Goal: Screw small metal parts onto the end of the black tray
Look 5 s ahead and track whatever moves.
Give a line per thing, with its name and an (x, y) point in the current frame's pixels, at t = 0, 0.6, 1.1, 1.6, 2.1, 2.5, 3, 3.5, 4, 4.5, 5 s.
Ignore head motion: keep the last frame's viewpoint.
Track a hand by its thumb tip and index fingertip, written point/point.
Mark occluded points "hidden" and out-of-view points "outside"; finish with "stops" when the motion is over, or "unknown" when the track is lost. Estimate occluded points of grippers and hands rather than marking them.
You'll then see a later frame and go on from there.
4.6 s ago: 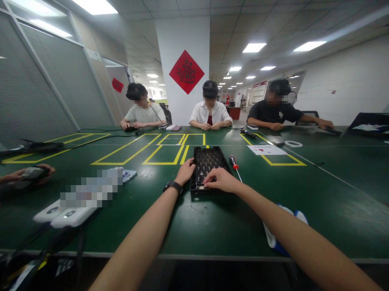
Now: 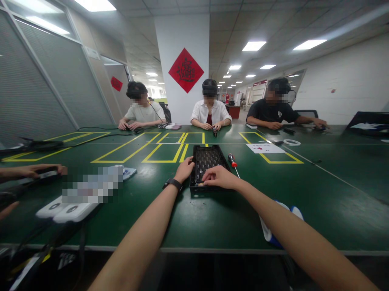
right hand: (205, 185)/(203, 182) (205, 185)/(203, 182) (205, 185)/(203, 182) (205, 185)/(203, 183) (206, 185)/(204, 184) (206, 185)/(203, 182) (206, 186)/(204, 183) (206, 185)/(200, 172) (204, 185)/(205, 184) stops

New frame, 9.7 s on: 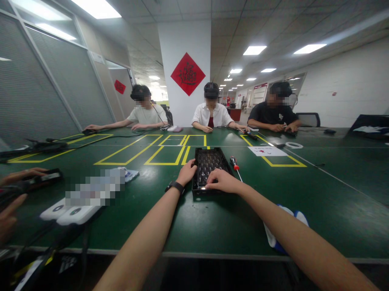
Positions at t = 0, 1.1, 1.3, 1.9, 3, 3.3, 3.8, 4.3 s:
small shiny metal bracket: (204, 188) (205, 188) (214, 185) stops
right hand: (206, 188)/(208, 188) (207, 184)/(208, 185) (210, 167)/(208, 169) (205, 173)/(206, 173) (202, 187)/(202, 186) (205, 165)/(205, 169) (232, 151)/(228, 157) (231, 161)/(231, 160)

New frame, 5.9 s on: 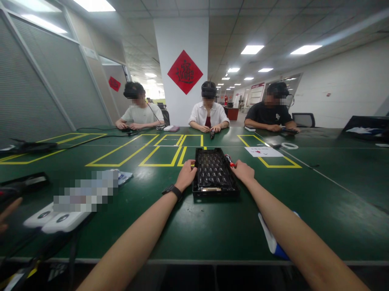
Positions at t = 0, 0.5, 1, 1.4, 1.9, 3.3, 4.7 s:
red and black screwdriver: (232, 165) (242, 152) (218, 155) (215, 157) (212, 159) (211, 158) (209, 159)
left hand: (195, 168)/(196, 162) (195, 170)/(199, 164) (211, 177)/(210, 174) (207, 177)/(209, 175) (207, 181)/(209, 179) (208, 183)/(207, 178) (206, 180)/(208, 181)
right hand: (231, 167)/(236, 167) (240, 155)/(236, 158) (211, 163)/(209, 165) (210, 164)/(206, 162) (210, 166)/(205, 163) stops

